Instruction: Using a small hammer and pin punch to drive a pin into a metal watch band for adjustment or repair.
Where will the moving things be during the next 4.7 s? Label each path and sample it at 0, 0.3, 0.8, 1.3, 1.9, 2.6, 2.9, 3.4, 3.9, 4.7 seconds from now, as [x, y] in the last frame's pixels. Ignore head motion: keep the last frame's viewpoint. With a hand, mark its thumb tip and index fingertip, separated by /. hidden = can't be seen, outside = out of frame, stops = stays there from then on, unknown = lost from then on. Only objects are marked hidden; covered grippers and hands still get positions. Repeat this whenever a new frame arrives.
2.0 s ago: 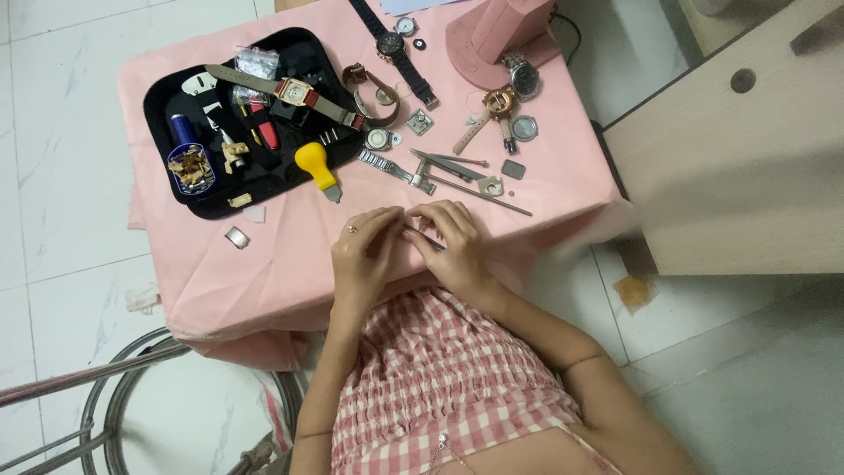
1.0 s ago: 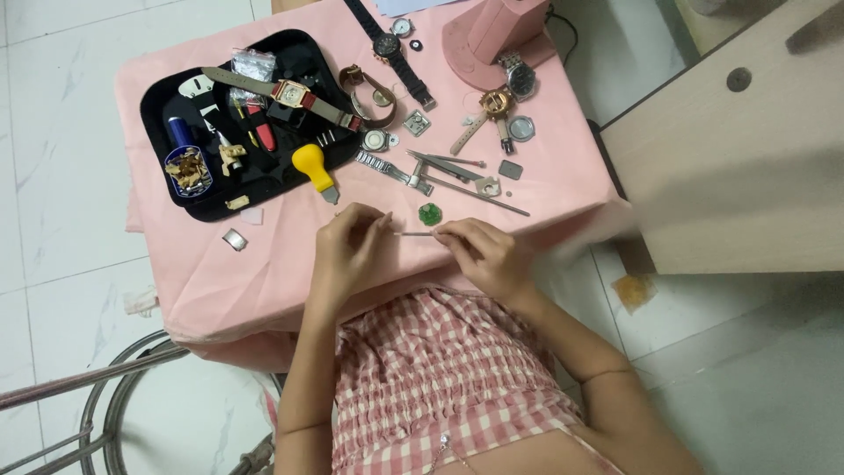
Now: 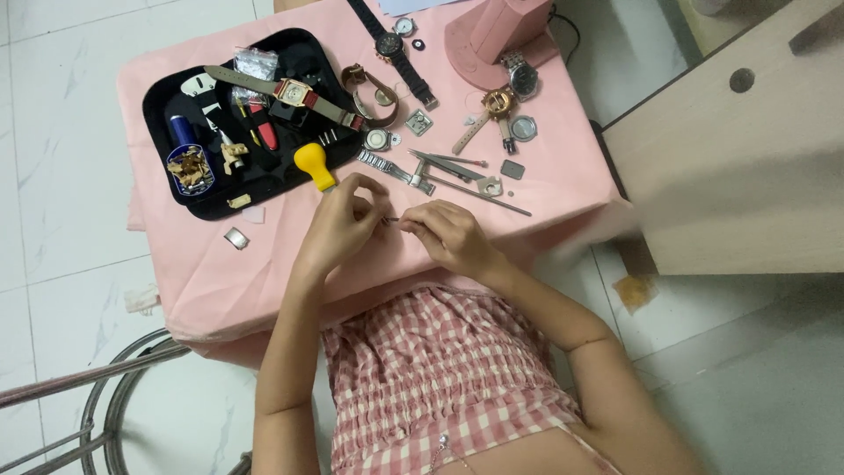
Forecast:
thin metal pin punch: [401, 220] [399, 225] [402, 222] [405, 220] [402, 220] [411, 218] [411, 218] [405, 217] [384, 213] [375, 215]
left hand: [383, 212]/[383, 195] [384, 210]/[380, 190] [368, 224]/[372, 199] [371, 237]/[377, 211] [373, 234]/[377, 211] [373, 245]/[380, 217] [379, 229]/[385, 220] [379, 230]/[385, 219] [377, 228]/[383, 220] [370, 227]/[375, 212]
right hand: [404, 220]/[402, 222] [399, 224]/[396, 222] [398, 220]/[396, 218] [409, 221]/[407, 223] [402, 222]/[400, 219] [406, 219]/[406, 214] [402, 220]/[401, 215] [401, 219]/[399, 213] [388, 209]/[388, 209] [380, 212]/[383, 210]

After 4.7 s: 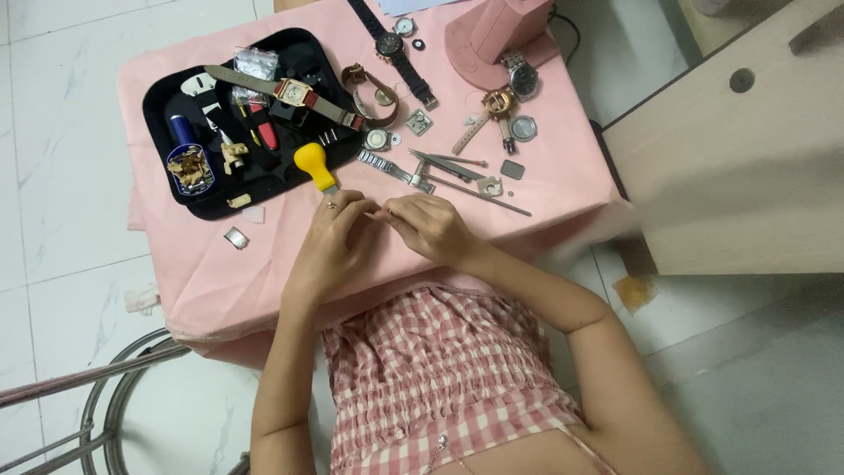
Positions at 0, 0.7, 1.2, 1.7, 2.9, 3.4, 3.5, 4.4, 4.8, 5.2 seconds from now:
small watchmaker's hammer: [470, 193] [470, 193] [470, 193] [459, 196] [377, 210] [376, 219] [376, 214] [367, 222] [352, 208] [356, 210]
left hand: [371, 227]/[376, 212] [372, 227]/[384, 210] [374, 217]/[391, 214] [375, 214]/[386, 213] [380, 221]/[381, 217] [375, 238]/[377, 206] [380, 243]/[379, 208] [378, 227]/[377, 207] [365, 220]/[362, 201] [384, 224]/[383, 212]
right hand: [381, 211]/[384, 210] [371, 213]/[378, 212] [485, 205]/[500, 185] [472, 196]/[472, 187] [385, 212]/[378, 191] [390, 212]/[381, 208] [391, 209]/[382, 205] [384, 212]/[373, 205] [377, 202]/[364, 195] [383, 207]/[370, 196]

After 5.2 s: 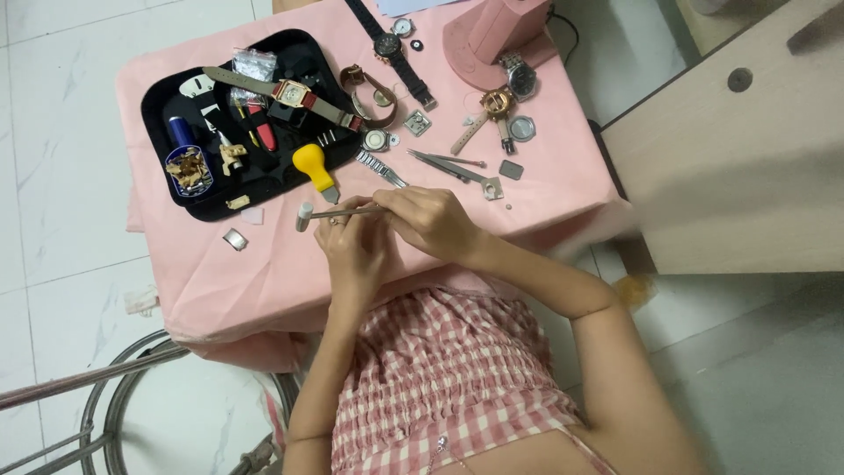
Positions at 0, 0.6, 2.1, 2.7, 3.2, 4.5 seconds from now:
small watchmaker's hammer: [356, 211] [359, 194] [422, 200] [428, 204] stops
right hand: [383, 207]/[369, 196] [384, 197]/[374, 188] [441, 188]/[449, 199] [449, 193]/[460, 202] [451, 193]/[464, 205] [449, 196]/[467, 207]

